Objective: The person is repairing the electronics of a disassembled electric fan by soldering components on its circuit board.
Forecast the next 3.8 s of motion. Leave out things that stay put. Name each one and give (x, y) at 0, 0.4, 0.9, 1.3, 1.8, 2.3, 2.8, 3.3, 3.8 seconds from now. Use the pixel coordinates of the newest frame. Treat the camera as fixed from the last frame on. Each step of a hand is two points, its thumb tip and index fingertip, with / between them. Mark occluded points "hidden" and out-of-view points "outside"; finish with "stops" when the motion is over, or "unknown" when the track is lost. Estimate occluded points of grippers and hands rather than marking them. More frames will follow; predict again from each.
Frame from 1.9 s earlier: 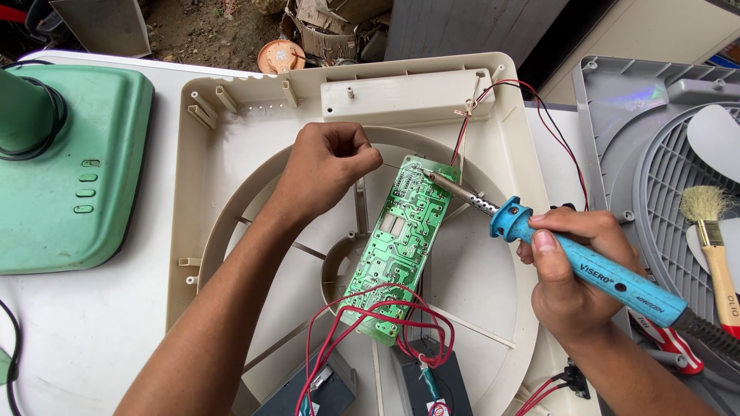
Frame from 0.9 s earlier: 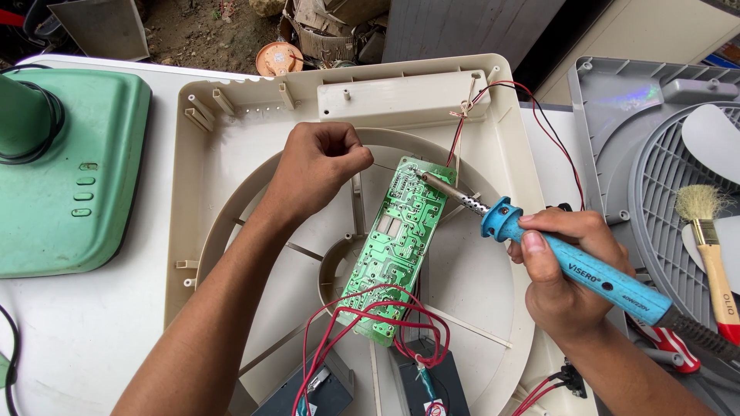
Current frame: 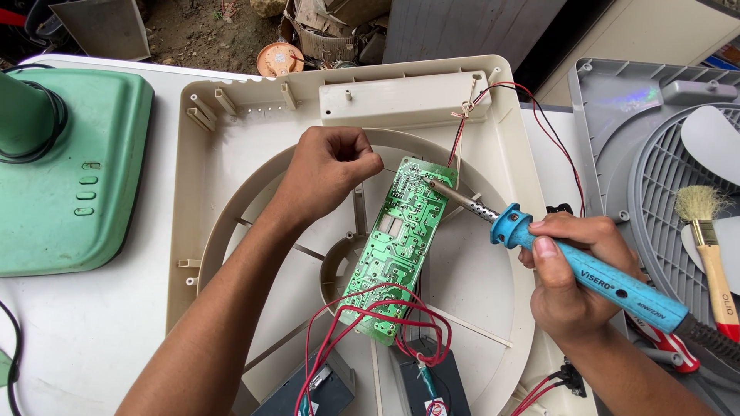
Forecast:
right hand: (547, 240)/(543, 230) (546, 241)/(543, 231) (547, 243)/(542, 233) (544, 244)/(540, 232) (548, 243)/(542, 233) (545, 244)/(540, 231) (540, 244)/(537, 231) (532, 239)/(527, 228) (535, 242)/(528, 229)

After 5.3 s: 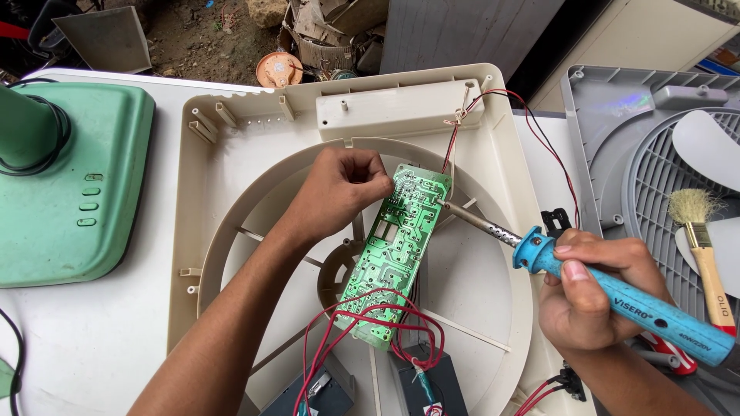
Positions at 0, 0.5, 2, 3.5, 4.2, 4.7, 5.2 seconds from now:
blue soldering iron: (591, 284) (591, 285) (568, 273) (570, 276) (600, 234) (650, 216) (610, 233)
green circuit board: (392, 253) (392, 253) (392, 253) (392, 253) (394, 255) (403, 257) (413, 256)
thin solder wire: (402, 192) (403, 192) (394, 187) (391, 188) (405, 185) (406, 186) (420, 192)
left hand: (384, 190)/(366, 198) (382, 190)/(366, 198) (373, 180)/(359, 190) (369, 181)/(355, 190) (392, 178)/(382, 196) (393, 182)/(381, 201) (404, 190)/(401, 205)
right hand: (574, 268)/(571, 258) (572, 272)/(566, 259) (553, 254)/(546, 245) (551, 259)/(546, 247) (574, 217)/(584, 209) (632, 191)/(630, 189) (587, 208)/(574, 198)

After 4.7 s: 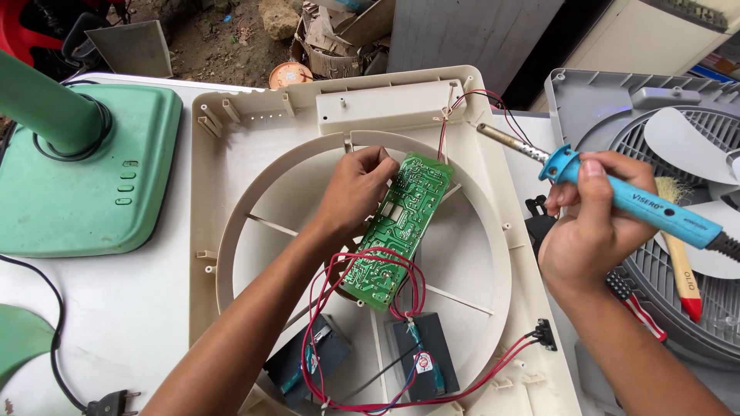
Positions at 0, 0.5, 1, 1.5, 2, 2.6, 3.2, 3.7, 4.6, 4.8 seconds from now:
blue soldering iron: (607, 190) (576, 207) (575, 256) (566, 267) (574, 272) (571, 272) (567, 272) (564, 274) stops
thin solder wire: (402, 171) (414, 176) (384, 174) (380, 156) (406, 178) (408, 178) (407, 178) (406, 177) stops
left hand: (390, 168)/(380, 183) (400, 174)/(397, 187) (406, 179)/(390, 189) (395, 169)/(385, 178) (395, 173)/(384, 183) (398, 174)/(387, 184) (395, 174)/(383, 184) stops
right hand: (591, 168)/(591, 168) (556, 186)/(546, 178) (558, 239)/(563, 223) (550, 251)/(559, 243) (556, 254)/(567, 250) (554, 255)/(563, 254) (551, 257)/(558, 250) (546, 257)/(550, 249) (541, 256)/(545, 250) (541, 254)/(543, 249)

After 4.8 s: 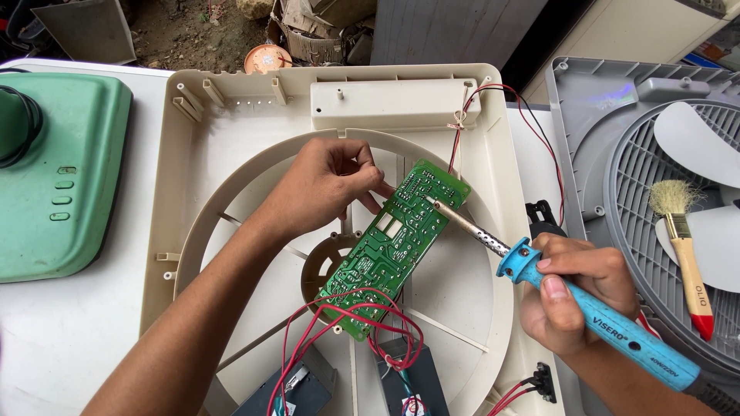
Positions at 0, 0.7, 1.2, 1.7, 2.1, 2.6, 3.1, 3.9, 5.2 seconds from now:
right hand: (548, 277)/(550, 271) (544, 277)/(547, 271) (542, 274)/(542, 265) (537, 274)/(537, 263) (539, 278)/(534, 258) (556, 273)/(550, 259) (555, 278)/(547, 262) (552, 272)/(542, 259) (549, 273)/(536, 260)

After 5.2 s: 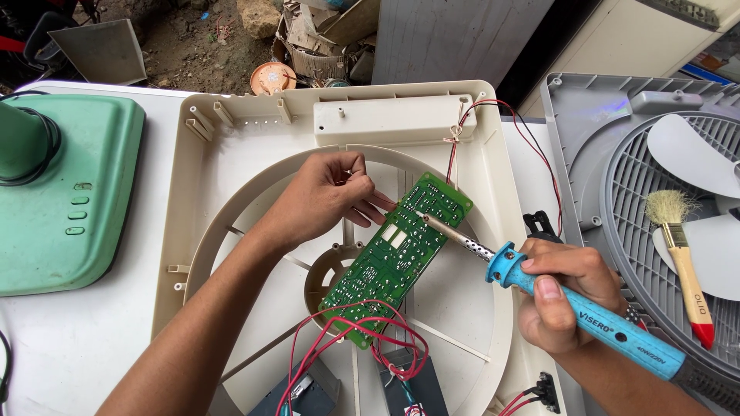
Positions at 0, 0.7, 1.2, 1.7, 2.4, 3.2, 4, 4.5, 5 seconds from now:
thin solder wire: (377, 191) (377, 189) (386, 196) (387, 196) (387, 199) (397, 201) (395, 201) (400, 202) (403, 205)
left hand: (370, 184)/(352, 197) (368, 181)/(350, 194) (371, 179)/(354, 194) (370, 179)/(354, 193) (370, 181)/(352, 195) (391, 189)/(343, 191) (383, 188)/(342, 193) (393, 191)/(342, 192) (394, 200)/(342, 192)

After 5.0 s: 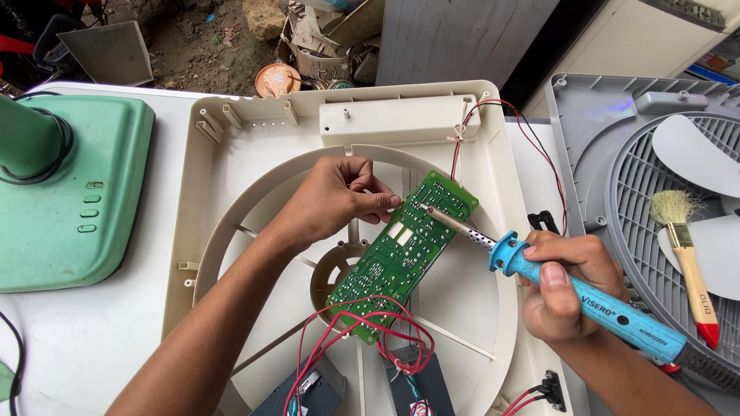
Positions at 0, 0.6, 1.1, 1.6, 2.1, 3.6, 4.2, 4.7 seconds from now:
left hand: (399, 199)/(348, 191) (392, 192)/(348, 186) (390, 190)/(348, 184) (391, 188)/(349, 185) (384, 193)/(349, 185) (394, 188)/(349, 187) (391, 194)/(348, 186) (389, 189)/(349, 186)

